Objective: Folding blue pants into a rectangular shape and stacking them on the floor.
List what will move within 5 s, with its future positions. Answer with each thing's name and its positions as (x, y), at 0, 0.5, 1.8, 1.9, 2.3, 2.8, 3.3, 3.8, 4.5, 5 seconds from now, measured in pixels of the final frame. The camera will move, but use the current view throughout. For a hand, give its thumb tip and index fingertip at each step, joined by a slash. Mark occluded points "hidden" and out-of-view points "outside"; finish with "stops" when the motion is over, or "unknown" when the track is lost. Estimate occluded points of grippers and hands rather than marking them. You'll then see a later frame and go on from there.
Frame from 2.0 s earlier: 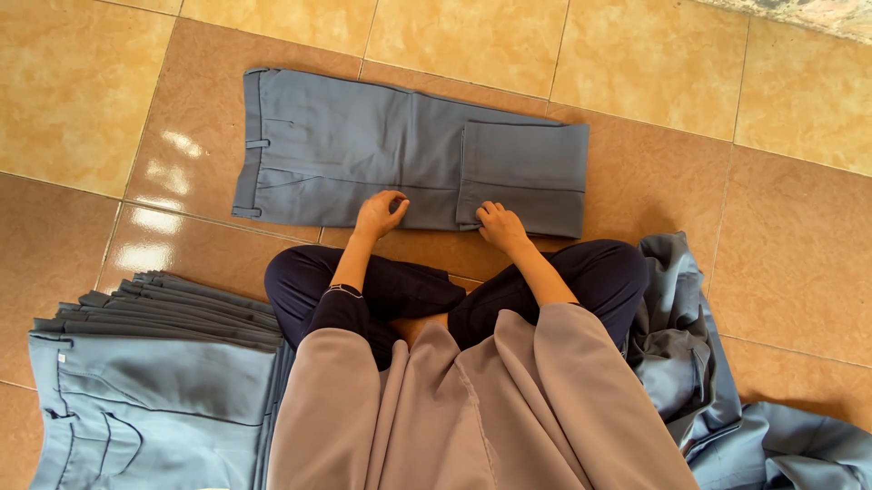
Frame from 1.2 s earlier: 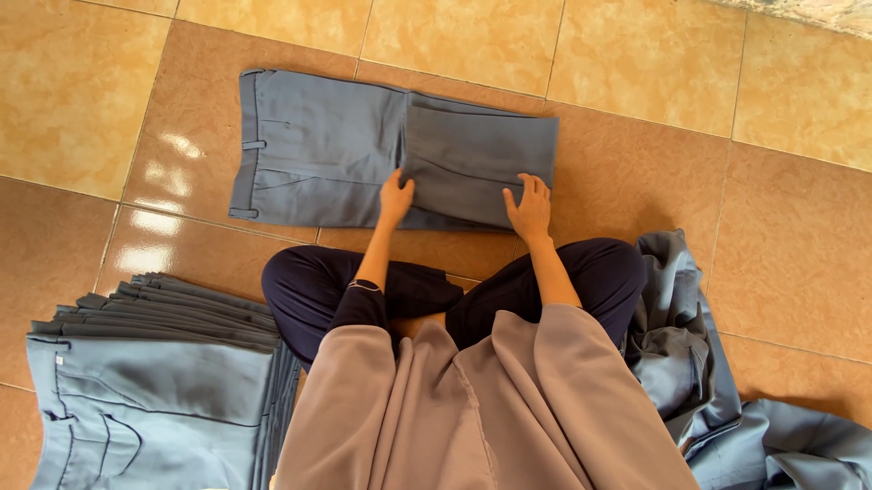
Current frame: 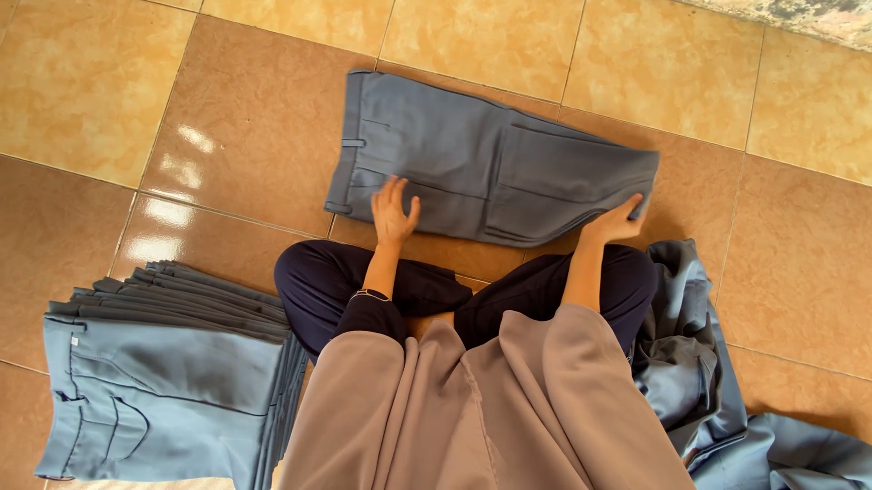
blue pants: (484, 163) (467, 161) (464, 162) (459, 162) (446, 162) (445, 156) (442, 156) (461, 162) (463, 162) (465, 169)
left hand: (419, 202)/(405, 180) (408, 201)/(380, 189) (425, 174)/(419, 160) (398, 172)/(392, 158) (440, 241)/(431, 186) (372, 196)/(364, 163) (406, 205)/(391, 201) (409, 194)/(399, 190) (402, 203)/(393, 199) (401, 194)/(394, 191)
right hand: (633, 190)/(643, 193) (529, 212)/(523, 193) (515, 189)/(517, 180) (522, 188)/(526, 178) (520, 231)/(500, 187) (468, 228)/(478, 219) (497, 198)/(521, 192) (492, 219)/(508, 217) (499, 209)/(509, 205) (518, 196)/(516, 196)

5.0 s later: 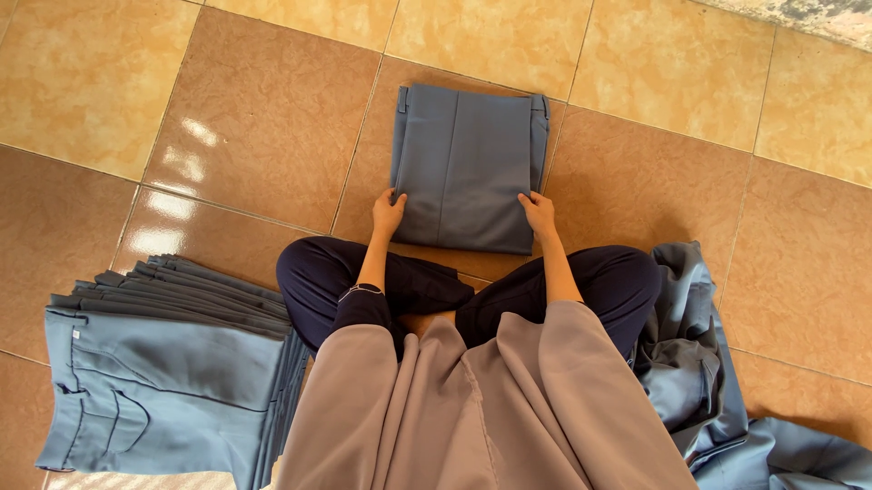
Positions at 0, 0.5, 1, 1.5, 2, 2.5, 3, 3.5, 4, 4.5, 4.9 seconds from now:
blue pants: (469, 169) (466, 171) (492, 161) (509, 150) (509, 152) (462, 160) stops
left hand: (404, 193)/(397, 190) (405, 201)/(393, 180) (482, 203)/(462, 184) (437, 193)/(439, 186) (448, 204)/(435, 196) (397, 205)/(382, 200) (388, 191)/(385, 191) (386, 192)/(383, 193) (384, 204)/(384, 199) (385, 226)/(384, 211) (403, 204)/(392, 198)
right hand: (521, 197)/(520, 197) (518, 199)/(542, 199) (531, 171)/(546, 151) (439, 184)/(447, 166) (537, 186)/(549, 169) (514, 205)/(530, 193) (526, 193)/(527, 193) (526, 203)/(529, 205) (531, 227)/(533, 221) (528, 245)/(528, 236) (512, 202)/(534, 196)

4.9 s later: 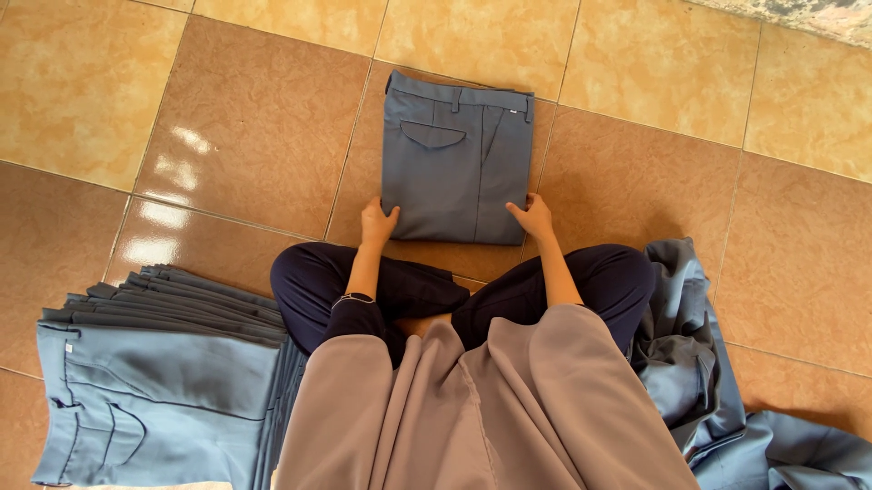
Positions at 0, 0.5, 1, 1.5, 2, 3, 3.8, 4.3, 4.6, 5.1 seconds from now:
blue pants: (456, 162) (458, 182) (460, 193) (351, 192) (184, 309) (170, 390) (177, 387) (166, 385) (178, 378) (151, 400)
left hand: (397, 207)/(387, 200) (411, 181)/(390, 191) (402, 183)/(405, 180) (251, 237)/(262, 268) (65, 452)/(100, 464) (183, 456)/(191, 450) (195, 447)/(199, 447) (170, 459)/(173, 462) (185, 442)/(188, 454) (158, 410)/(102, 439)
right hand: (506, 202)/(528, 195) (512, 180)/(528, 188) (514, 176)/(521, 175) (428, 162)/(442, 142) (273, 230)/(269, 201) (205, 345)/(202, 335) (184, 371)/(196, 350) (183, 351)/(187, 337) (203, 352)/(213, 324) (159, 397)/(122, 373)

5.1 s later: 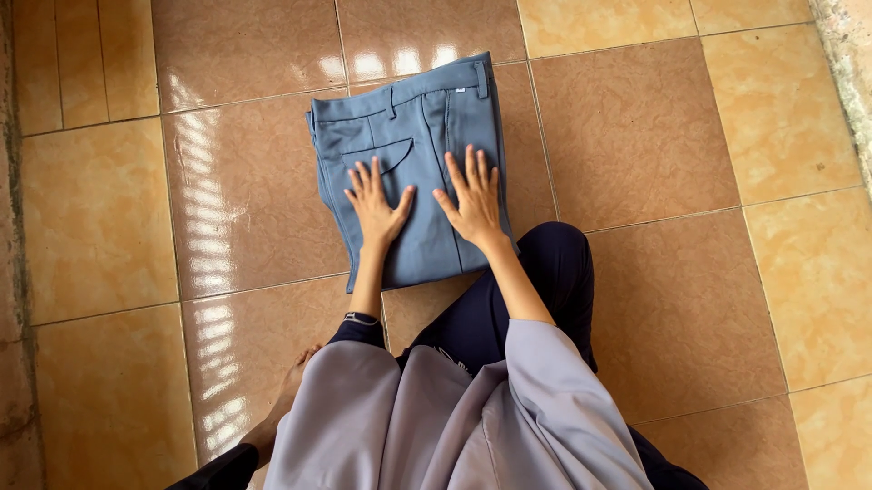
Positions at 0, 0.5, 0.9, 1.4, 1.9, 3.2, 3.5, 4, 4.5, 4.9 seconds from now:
left hand: (412, 189)/(373, 157) (418, 188)/(384, 160) (529, 178)/(512, 129) (685, 266)/(702, 217) (760, 380)/(790, 336) outside outside outside outside outside
right hand: (436, 190)/(446, 153) (437, 194)/(451, 156) (562, 189)/(596, 156) (772, 325)/(828, 321) (827, 452)/outside outside outside outside outside outside

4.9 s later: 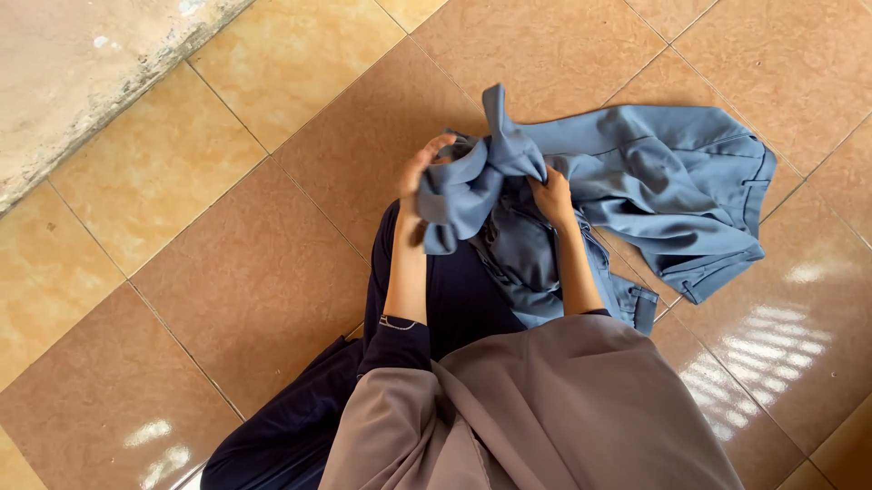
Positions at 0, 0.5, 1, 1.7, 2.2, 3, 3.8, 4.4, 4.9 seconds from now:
blue pants: (620, 177) (565, 172) (486, 154) (184, 268) (209, 299) (260, 258) (262, 265) (237, 313) (248, 309)
left hand: (427, 148)/(461, 131) (452, 170)/(429, 156) (402, 173)/(375, 155) (210, 277)/(176, 271) (272, 300)/(246, 306) (296, 272)/(290, 267) (318, 248)/(294, 234) (264, 312)/(262, 308) (252, 293)/(247, 301)
right hand: (529, 172)/(529, 172) (501, 211)/(526, 140) (536, 158)/(536, 148) (311, 225)/(295, 184) (306, 230)/(298, 219) (303, 248)/(318, 228) (311, 310)/(314, 299) (289, 259)/(264, 250) (328, 289)/(295, 276)

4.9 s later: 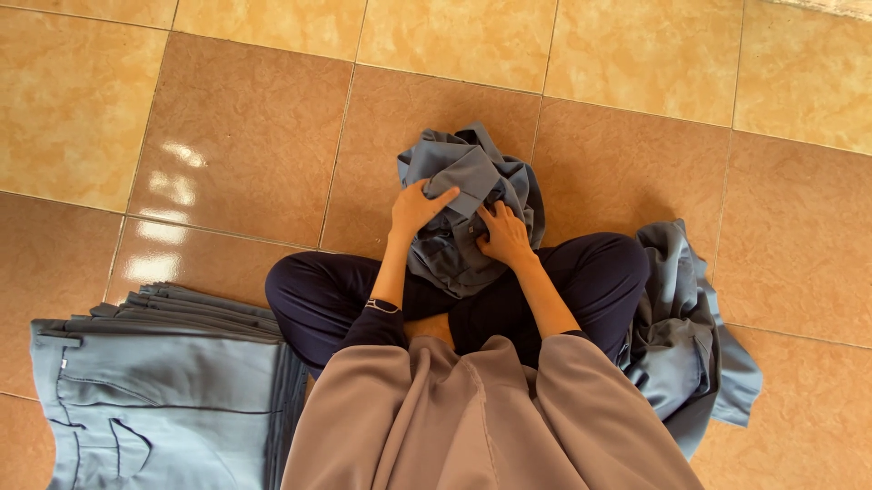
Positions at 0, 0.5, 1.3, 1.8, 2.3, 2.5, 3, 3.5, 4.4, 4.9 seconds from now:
blue pants: (469, 207) (452, 205) (450, 207) (459, 216) (450, 197) (446, 186) (474, 150) (508, 155) (509, 167) (500, 167)
left hand: (458, 190)/(433, 186) (371, 187)/(374, 187) (375, 159)/(373, 150) (466, 198)/(447, 152) (391, 169)/(434, 162) (367, 155)/(396, 148) (328, 131)/(337, 134) (291, 155)/(289, 146) (454, 228)/(456, 211) (420, 185)/(421, 184)
right hand: (484, 239)/(476, 205) (505, 204)/(504, 196) (534, 201)/(514, 192) (471, 169)/(460, 158) (485, 205)/(465, 174) (479, 212)/(476, 172) (623, 112)/(620, 90) (525, 194)/(526, 184) (499, 207)/(501, 199) (487, 220)/(491, 203)

